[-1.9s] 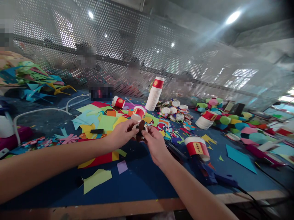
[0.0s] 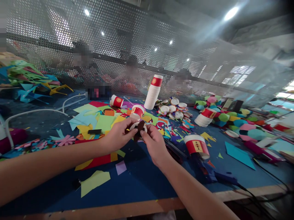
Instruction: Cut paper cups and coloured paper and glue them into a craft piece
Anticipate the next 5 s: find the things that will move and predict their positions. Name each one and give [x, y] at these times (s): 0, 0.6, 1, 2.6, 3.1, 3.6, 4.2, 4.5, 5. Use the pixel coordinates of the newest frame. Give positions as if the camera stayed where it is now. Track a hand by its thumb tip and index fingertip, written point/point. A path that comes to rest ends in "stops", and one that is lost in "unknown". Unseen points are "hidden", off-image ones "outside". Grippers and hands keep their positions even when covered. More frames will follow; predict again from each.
white paper cup base: [137, 128] [138, 127] [138, 128] hidden hidden hidden [135, 154] stops
brown paper strap with black square: [140, 129] [140, 129] [140, 129] hidden hidden hidden [145, 159] stops
light green paper square: [105, 122] [105, 122] [105, 122] [105, 122] [105, 122] [105, 122] [106, 113] [107, 101] [131, 121]
left hand: [138, 129]/[141, 125] [138, 130]/[140, 125] [139, 129]/[140, 126] [141, 162]/[144, 163] [146, 161]/[142, 155] [113, 126]/[118, 117] [103, 106]/[100, 105] [101, 97]/[96, 97] [121, 118]/[121, 120]

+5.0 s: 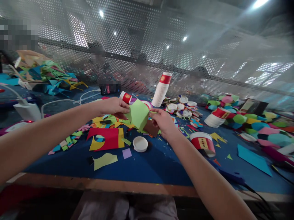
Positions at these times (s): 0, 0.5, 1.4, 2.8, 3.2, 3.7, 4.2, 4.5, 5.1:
white paper cup base: [140, 144] [140, 144] [142, 143] [139, 120] [139, 122] [147, 124] [155, 118] [154, 118] [153, 120]
light green paper square: [138, 114] [146, 116] [142, 116] stops
red paper with round cutout: [107, 137] [108, 138] [116, 126] [131, 127] [130, 128] [134, 129] [107, 121] stops
left hand: [129, 111]/[129, 113] [109, 139]/[112, 129] [121, 120]/[115, 120] [139, 121]/[139, 119] [140, 123]/[139, 123] [138, 124]/[134, 127] [107, 106]/[105, 105] [108, 102]/[107, 100] [108, 100]/[108, 98]
right hand: [148, 110]/[149, 110] [157, 108]/[158, 107] [145, 154]/[139, 139] [145, 119]/[145, 115] [144, 121]/[144, 118] [150, 120]/[150, 121] [158, 114]/[158, 114] [158, 114]/[157, 115] [156, 115]/[156, 116]

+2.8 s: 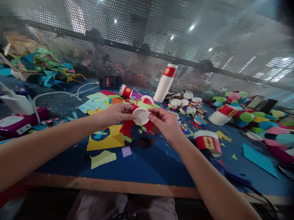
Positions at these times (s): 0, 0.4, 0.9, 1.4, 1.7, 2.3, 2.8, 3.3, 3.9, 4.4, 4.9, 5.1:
white paper cup base: [141, 116] [140, 119] [148, 121] [158, 114] [157, 115] [155, 116] [154, 117] [156, 117] [174, 107] [205, 98] [160, 198] [161, 197]
light green paper sheet with rounded corner: [98, 97] [98, 97] [98, 97] [100, 95] [101, 94] [102, 93] [108, 85] [122, 72] [150, 111] [160, 161] [161, 157] [161, 157]
red paper with round cutout: [131, 124] [130, 125] [135, 127] [105, 117] stops
left hand: [141, 117]/[140, 115] [141, 119]/[140, 119] [139, 121]/[134, 123] [106, 100]/[104, 99] [107, 96]/[106, 94] [108, 93]/[107, 91] [109, 85]/[107, 82] [115, 70]/[112, 67] [140, 109]/[138, 113] [144, 143]/[142, 149] [143, 141]/[147, 137] [145, 132]/[148, 122]
right hand: [147, 116]/[146, 111] [146, 118]/[146, 114] [153, 117]/[152, 117] [161, 110]/[160, 111] [161, 110]/[159, 112] [159, 111]/[158, 112] [158, 112]/[157, 112] [159, 111]/[158, 111] [179, 100]/[178, 101] [203, 95]/[204, 99] [170, 178]/[160, 175] [170, 180]/[159, 176]

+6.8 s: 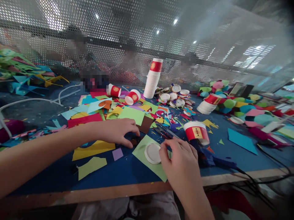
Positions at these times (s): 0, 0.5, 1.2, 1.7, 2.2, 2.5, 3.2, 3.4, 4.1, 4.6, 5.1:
white paper cup base: [153, 153] [155, 153] [191, 147] [163, 149] [154, 150] [154, 150] [156, 144] [154, 145] [155, 145] [156, 146] [157, 145]
brown paper strap with black square: [134, 141] [138, 135] [154, 139] [154, 146] [154, 146] [155, 147] [158, 143] [157, 140] [158, 140] [159, 142] [160, 140]
left hand: [132, 146]/[138, 137] [130, 134]/[136, 136] [145, 138]/[147, 140] [142, 146]/[148, 151] [147, 158]/[155, 134] [149, 156]/[156, 145] [152, 142]/[152, 146] [154, 142]/[148, 143] [154, 147]/[147, 145] [155, 145]/[153, 147] [151, 140]/[151, 138]
right hand: [165, 145]/[164, 145] [156, 165]/[163, 146] [189, 159]/[206, 144] [166, 155]/[167, 143] [162, 157]/[166, 143] [164, 156]/[164, 157] [168, 152]/[169, 154] [162, 146]/[165, 148] [162, 147]/[164, 134] [162, 148]/[166, 134] [165, 148]/[167, 133]

